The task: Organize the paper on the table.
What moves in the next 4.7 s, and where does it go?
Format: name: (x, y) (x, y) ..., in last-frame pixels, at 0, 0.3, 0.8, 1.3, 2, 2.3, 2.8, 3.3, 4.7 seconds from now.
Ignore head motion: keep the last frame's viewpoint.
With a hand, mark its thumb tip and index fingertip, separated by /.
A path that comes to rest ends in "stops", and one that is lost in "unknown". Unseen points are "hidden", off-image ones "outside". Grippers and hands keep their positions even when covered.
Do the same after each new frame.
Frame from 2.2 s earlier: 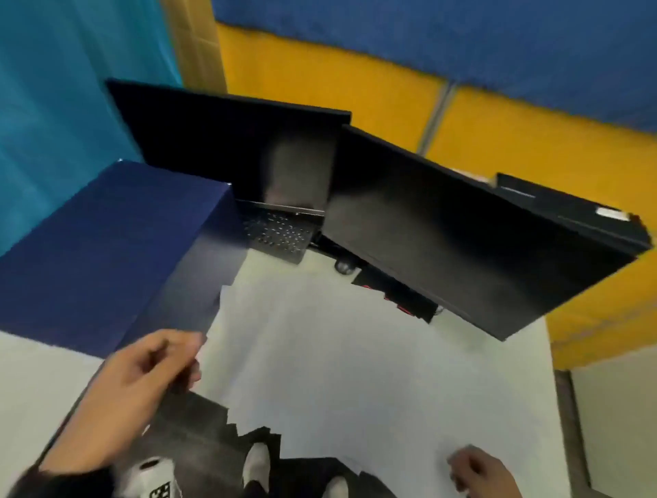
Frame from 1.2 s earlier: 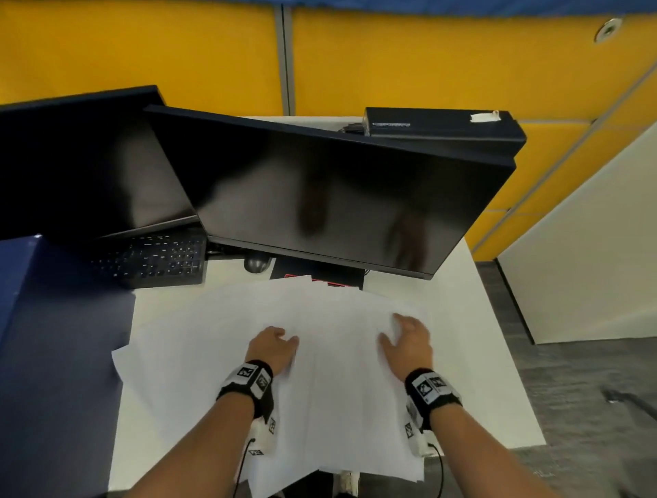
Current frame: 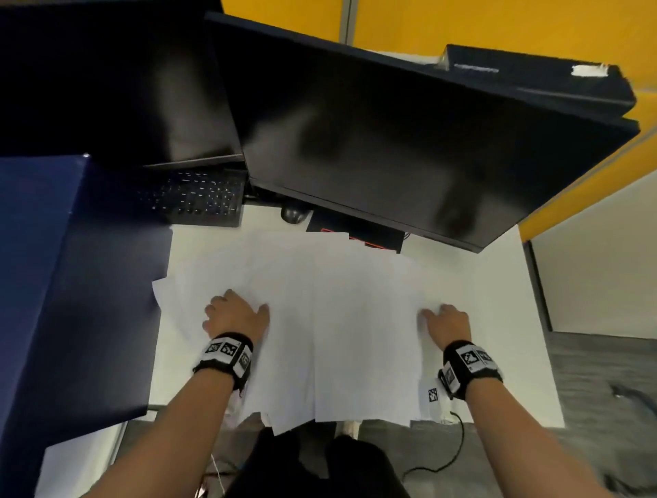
stack of white paper sheets: (313, 329) (311, 325) (327, 333) (333, 326) (326, 326) (327, 326) (321, 326) (318, 334) (302, 347)
left hand: (266, 308)/(234, 303) (273, 289)/(254, 285) (294, 311)/(288, 316) (303, 281)/(298, 290) (267, 281)/(244, 278) (276, 265)/(268, 269) (269, 284)/(266, 296) (271, 286)/(272, 300) (247, 316)/(236, 322)
right hand: (424, 310)/(443, 309) (388, 298)/(400, 296) (382, 334)/(400, 327) (380, 290)/(404, 277) (402, 299)/(414, 311) (393, 275)/(396, 278) (387, 294)/(385, 299) (381, 294)/(383, 293) (361, 323)/(369, 317)

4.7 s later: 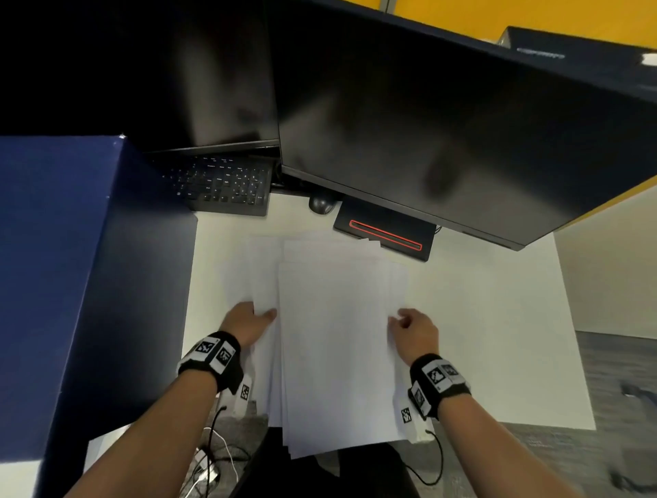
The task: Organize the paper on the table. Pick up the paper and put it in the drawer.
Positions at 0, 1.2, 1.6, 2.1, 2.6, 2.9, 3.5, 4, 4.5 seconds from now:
stack of white paper sheets: (331, 341) (309, 328) (306, 333) (298, 322) (290, 318) (289, 319) (291, 332) (285, 322) (284, 324)
left hand: (276, 309)/(263, 314) (249, 256)/(249, 263) (239, 284)/(251, 281) (242, 272)/(237, 291) (221, 333)/(223, 346) (223, 336)/(227, 345) (232, 302)/(224, 306) (237, 284)/(214, 285) (261, 307)/(253, 300)
right hand: (392, 320)/(399, 313) (362, 273)/(365, 266) (366, 271)/(370, 272) (362, 268)/(364, 286) (342, 310)/(353, 321) (343, 313)/(345, 322) (350, 291)/(353, 286) (342, 266)/(351, 276) (304, 304)/(314, 289)

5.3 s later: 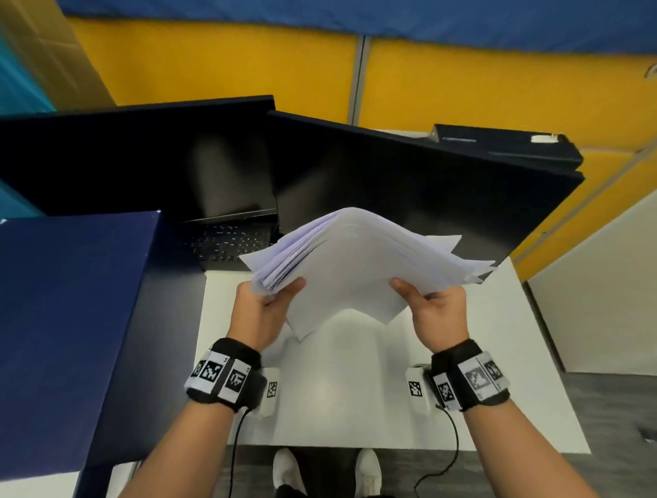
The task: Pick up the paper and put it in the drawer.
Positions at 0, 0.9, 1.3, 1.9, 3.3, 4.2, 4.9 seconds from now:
stack of white paper sheets: (349, 265) (355, 282) (355, 286) (350, 283) (353, 284) (330, 285) (343, 306)
left hand: (299, 280)/(296, 260) (314, 280)/(310, 266) (324, 270)/(304, 245) (319, 282)/(310, 274) (308, 233)/(310, 255) (262, 270)/(259, 257) (291, 308)/(285, 302)
right hand: (394, 282)/(399, 267) (389, 286)/(396, 274) (395, 275)/(401, 262) (381, 282)/(388, 263) (386, 281)/(396, 254) (400, 285)/(399, 262) (396, 318)/(402, 305)

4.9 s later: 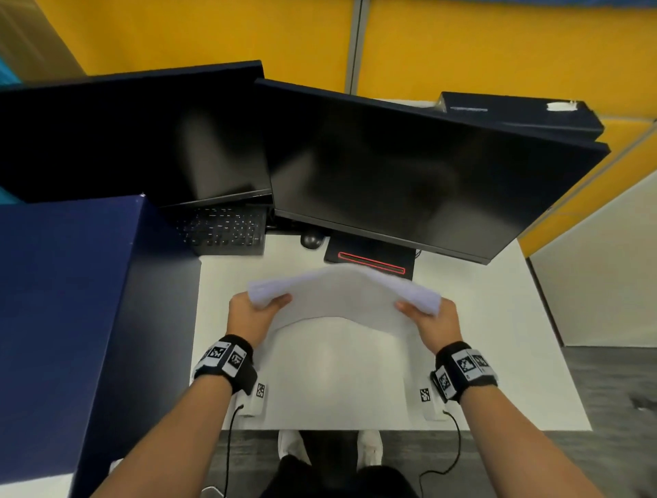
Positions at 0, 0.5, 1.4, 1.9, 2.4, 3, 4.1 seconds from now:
stack of white paper sheets: (343, 293) (342, 286) (349, 291) (340, 268) (342, 288) (322, 286) (359, 291)
left hand: (289, 297)/(282, 290) (285, 290)/(279, 283) (281, 299)/(276, 277) (274, 274)/(269, 256) (286, 299)/(278, 285) (291, 253)/(279, 250) (305, 294)/(310, 297)
right hand: (398, 304)/(405, 290) (400, 293)/(407, 285) (425, 268)/(416, 281) (411, 275)/(419, 270) (400, 296)/(406, 289) (401, 300)/(403, 280) (399, 280)/(393, 270)

